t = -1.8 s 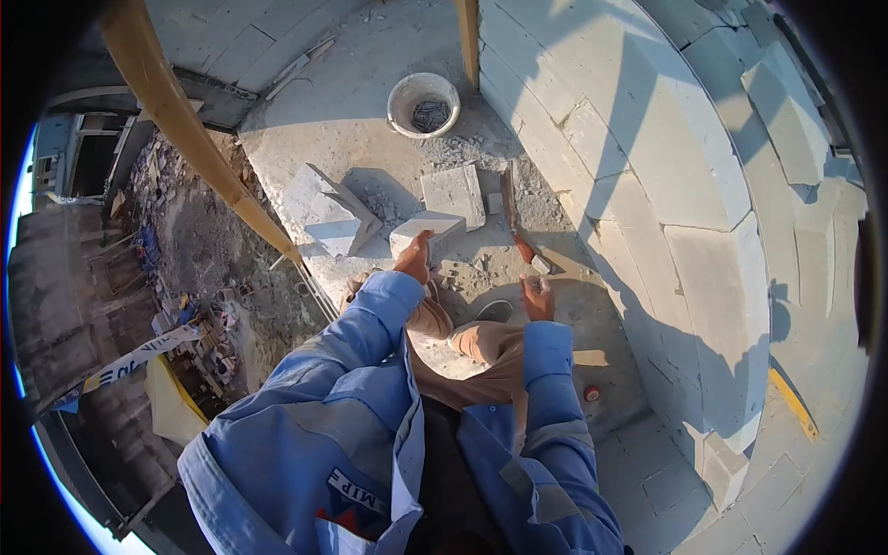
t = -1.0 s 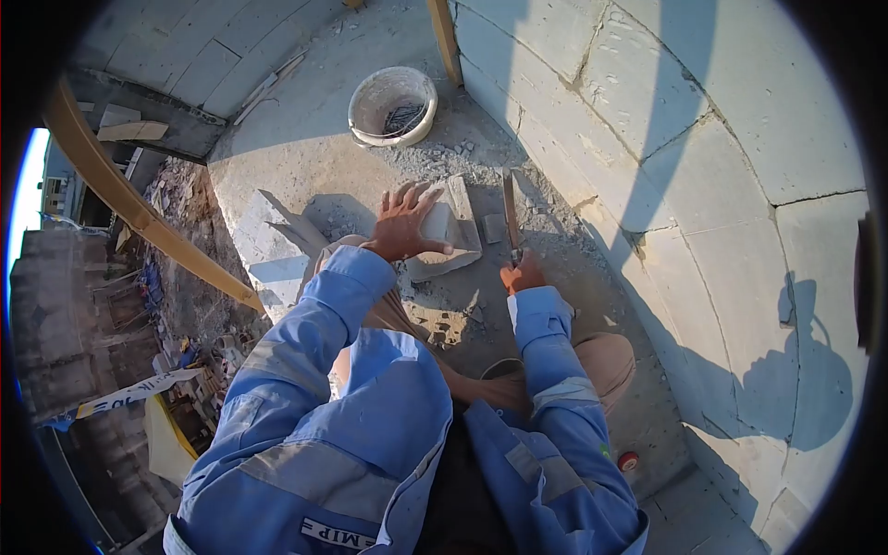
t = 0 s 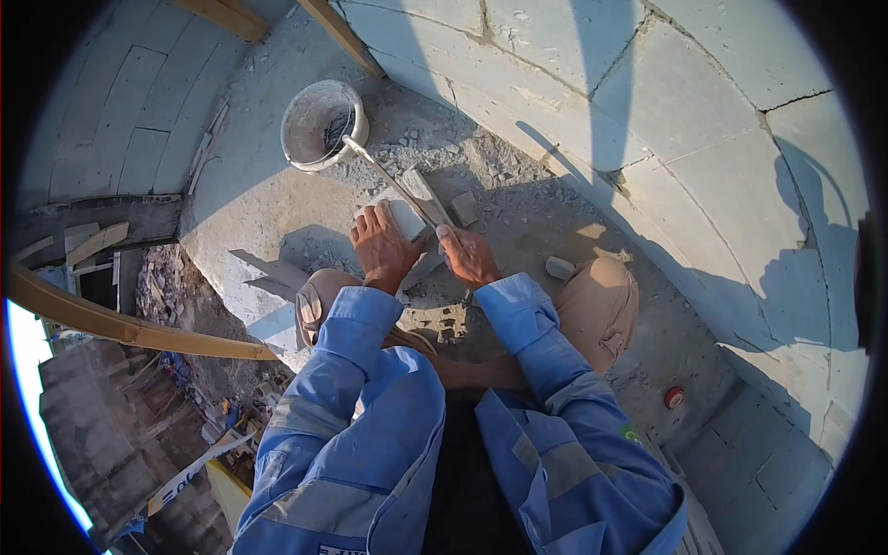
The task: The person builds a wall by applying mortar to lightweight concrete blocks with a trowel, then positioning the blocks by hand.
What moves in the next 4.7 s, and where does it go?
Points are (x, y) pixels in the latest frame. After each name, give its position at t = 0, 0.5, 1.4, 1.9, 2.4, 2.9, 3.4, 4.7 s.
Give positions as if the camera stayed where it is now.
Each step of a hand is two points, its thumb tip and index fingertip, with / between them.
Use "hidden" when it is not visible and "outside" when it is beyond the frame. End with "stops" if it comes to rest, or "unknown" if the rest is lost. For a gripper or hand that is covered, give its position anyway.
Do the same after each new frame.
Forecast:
long machete-like blade with reddish handle: (404, 193) (404, 179) (403, 184) (409, 192) (435, 204) stops
right hand: (442, 227)/(445, 246) (447, 230)/(444, 245) (439, 232)/(439, 245) (451, 235)/(451, 252) (459, 242)/(462, 257) stops

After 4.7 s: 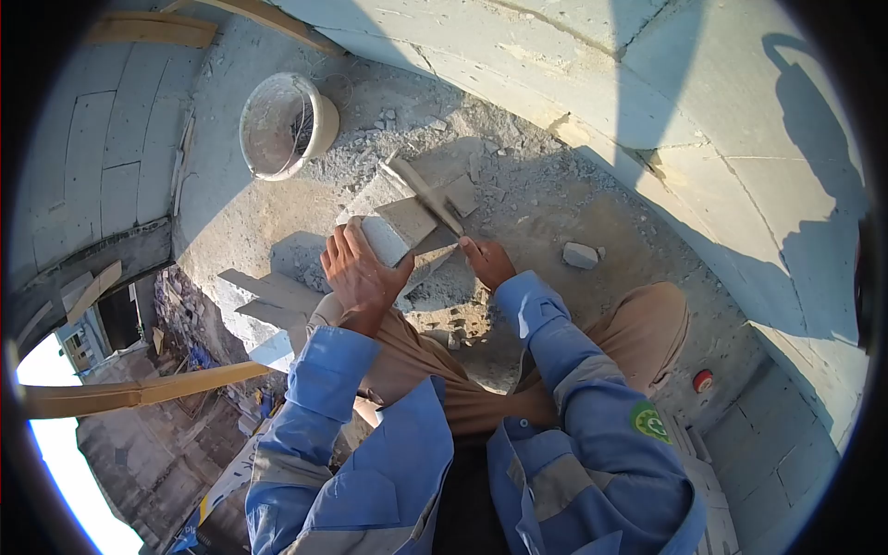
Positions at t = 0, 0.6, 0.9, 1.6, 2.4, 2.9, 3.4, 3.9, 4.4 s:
small light gray concrete block: (391, 230) (388, 234) (384, 247) (390, 270) (373, 238) (376, 235) (373, 236) (376, 232) (382, 230)
long machete-like blade with reddish handle: (429, 197) (422, 201) (463, 191) (448, 198) (388, 208) (392, 209) (390, 208) (389, 174) (389, 174)
left hand: (405, 255)/(355, 218) (408, 255)/(356, 215) (393, 275)/(347, 207) (379, 266)/(314, 232) (384, 261)/(343, 219) (386, 259)/(349, 220) (382, 259)/(342, 219) (385, 259)/(340, 214) (384, 256)/(340, 212)
right hand: (461, 241)/(465, 255) (460, 229)/(468, 253) (491, 229)/(485, 262) (478, 238)/(479, 264) (434, 252)/(442, 276) (437, 250)/(442, 276) (437, 253)/(445, 279) (442, 247)/(441, 274) (443, 261)/(438, 270)

